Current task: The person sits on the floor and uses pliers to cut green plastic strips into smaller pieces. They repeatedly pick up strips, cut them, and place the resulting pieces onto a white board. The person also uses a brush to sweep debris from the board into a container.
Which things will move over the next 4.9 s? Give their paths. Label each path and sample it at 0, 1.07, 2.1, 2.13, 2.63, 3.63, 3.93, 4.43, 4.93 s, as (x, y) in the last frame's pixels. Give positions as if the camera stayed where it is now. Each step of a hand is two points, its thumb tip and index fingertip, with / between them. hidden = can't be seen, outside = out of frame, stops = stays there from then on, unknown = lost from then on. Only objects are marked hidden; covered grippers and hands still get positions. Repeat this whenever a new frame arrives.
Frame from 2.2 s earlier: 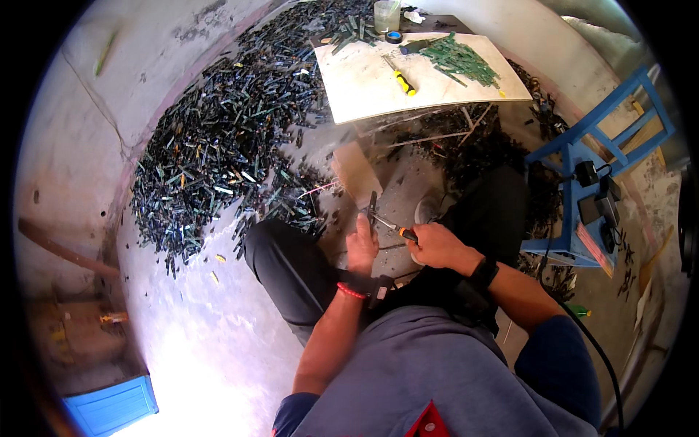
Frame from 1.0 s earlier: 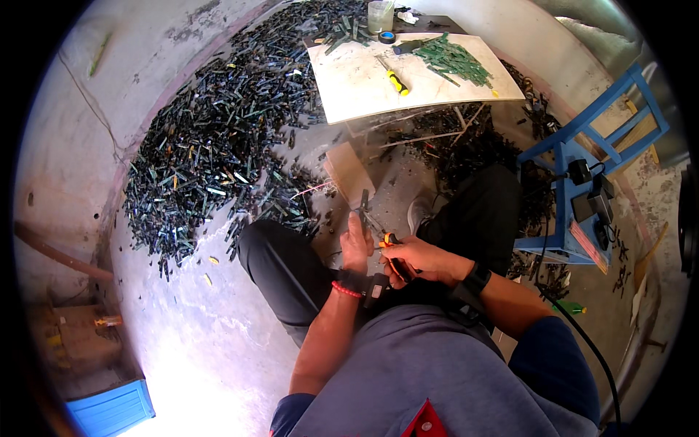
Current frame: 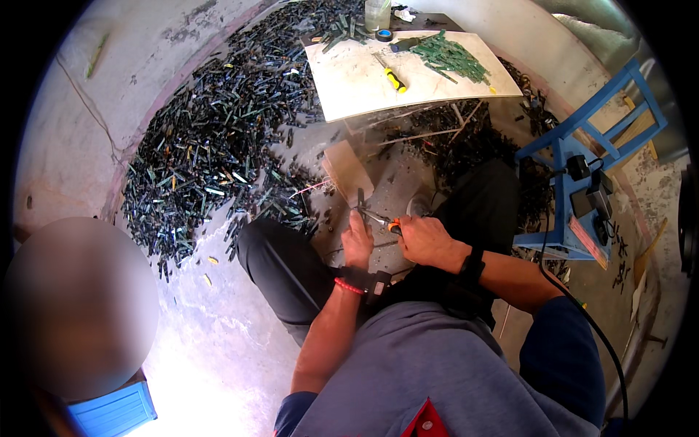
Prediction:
orange-handled needle-nose pliers: (392, 225) (388, 238) (409, 224) (410, 222) (410, 213) (397, 180) (394, 184) (399, 196) (401, 212)
dark plastic strip with metal end: (362, 205) (359, 205) (357, 204) (356, 204) (368, 218) (369, 221) (371, 225) (376, 225) (371, 229)
left hand: (351, 211)/(365, 233) (346, 210)/(363, 234) (346, 209)/(363, 234) (347, 210)/(362, 235) (368, 217)/(358, 237) (354, 216)/(366, 242) (358, 217)/(370, 239) (352, 217)/(362, 239) (339, 211)/(358, 230)
right hand: (392, 243)/(399, 237) (390, 249)/(386, 261) (407, 241)/(403, 249) (407, 238)/(405, 247) (404, 226)/(407, 234) (386, 192)/(388, 194) (384, 196)/(386, 198) (393, 214)/(394, 214) (397, 226)/(400, 234)

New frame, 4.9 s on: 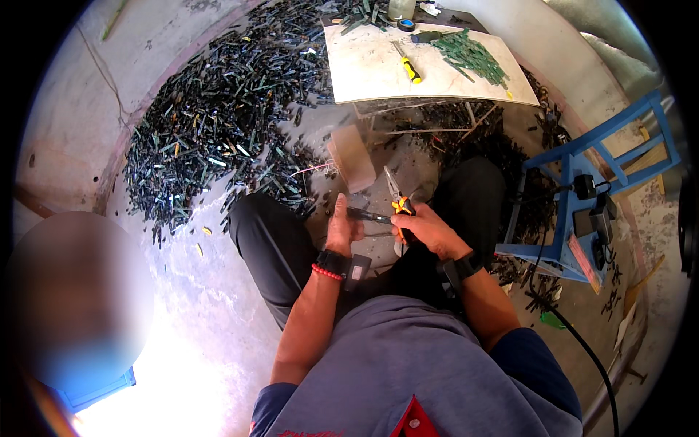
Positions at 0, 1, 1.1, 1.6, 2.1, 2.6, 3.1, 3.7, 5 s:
orange-handled needle-nose pliers: (401, 203) (386, 220) (387, 220) (388, 229) (389, 230) (387, 229) (387, 232) (397, 230) (382, 231)
dark plastic strip with metal end: (369, 216) (350, 207) (351, 207) (359, 208) (361, 209) (363, 209) (362, 209) (368, 212) (360, 208)
left hand: (339, 194)/(356, 216) (335, 195)/(356, 217) (336, 194)/(356, 217) (346, 192)/(364, 220) (350, 194)/(366, 223) (352, 194)/(368, 224) (351, 194)/(367, 226) (361, 197)/(369, 230) (347, 195)/(365, 228)
right hand: (395, 217)/(397, 226) (378, 231)/(371, 236) (383, 230)/(376, 235) (392, 240)/(380, 244) (395, 239)/(381, 251) (391, 238)/(377, 252) (391, 240)/(379, 257) (402, 236)/(396, 256) (384, 238)/(381, 251)

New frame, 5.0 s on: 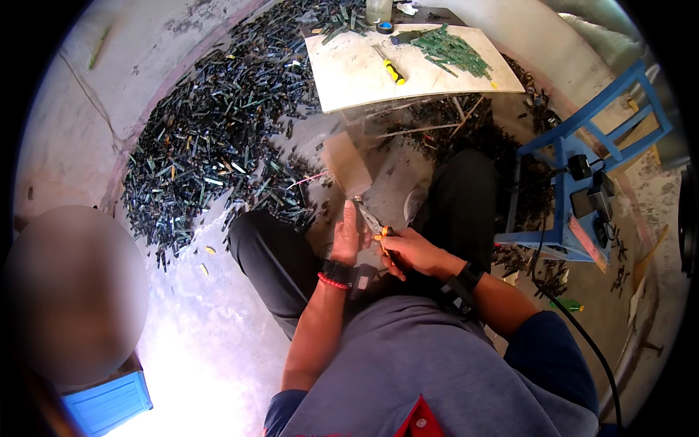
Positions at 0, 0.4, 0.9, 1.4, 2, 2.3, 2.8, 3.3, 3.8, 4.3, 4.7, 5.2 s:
orange-handled needle-nose pliers: (381, 234) (384, 216) (386, 221) (386, 220) (384, 220) (383, 220) (392, 218) (382, 230) (384, 225) (390, 228) (396, 228) (386, 224)
left hand: (344, 202)/(365, 233) (336, 204)/(354, 234) (347, 204)/(356, 234) (350, 207)/(357, 234) (347, 206)/(351, 236) (345, 202)/(352, 233) (353, 206)/(360, 234) (346, 205)/(349, 238) (350, 202)/(354, 234) (354, 203)/(363, 236) (359, 206)/(366, 235) (349, 207)/(360, 237)
right hand: (384, 240)/(382, 253) (387, 229)/(396, 220) (387, 234)/(393, 238) (388, 234)/(397, 231) (385, 233)/(392, 232) (387, 225)/(388, 242) (396, 227)/(405, 224) (379, 237)/(379, 251) (383, 224)/(379, 246) (395, 230)/(383, 245) (398, 240)/(393, 254) (393, 241)/(392, 246)

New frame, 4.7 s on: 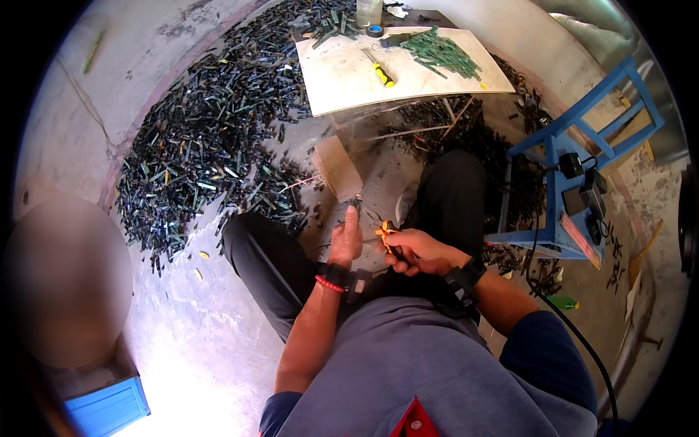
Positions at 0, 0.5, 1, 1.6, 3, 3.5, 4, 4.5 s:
orange-handled needle-nose pliers: (386, 229) (376, 226) (385, 218) (366, 231) (376, 230) (385, 218) (378, 224) (373, 229)
dark plastic strip with metal end: (356, 208) (345, 209) (351, 210) (338, 210) (344, 207) (349, 209) (349, 207) (344, 208)
left hand: (349, 209)/(357, 238) (339, 210)/(350, 239) (346, 212)/(356, 238) (329, 206)/(342, 237) (339, 208)/(346, 238) (338, 208)/(346, 240) (344, 209)/(351, 239) (337, 208)/(341, 240)
right hand: (388, 241)/(383, 255) (383, 243)/(383, 247) (394, 231)/(397, 223) (377, 248)/(373, 250) (385, 245)/(381, 253) (394, 236)/(402, 225) (387, 241)/(398, 239) (376, 238)/(376, 255)

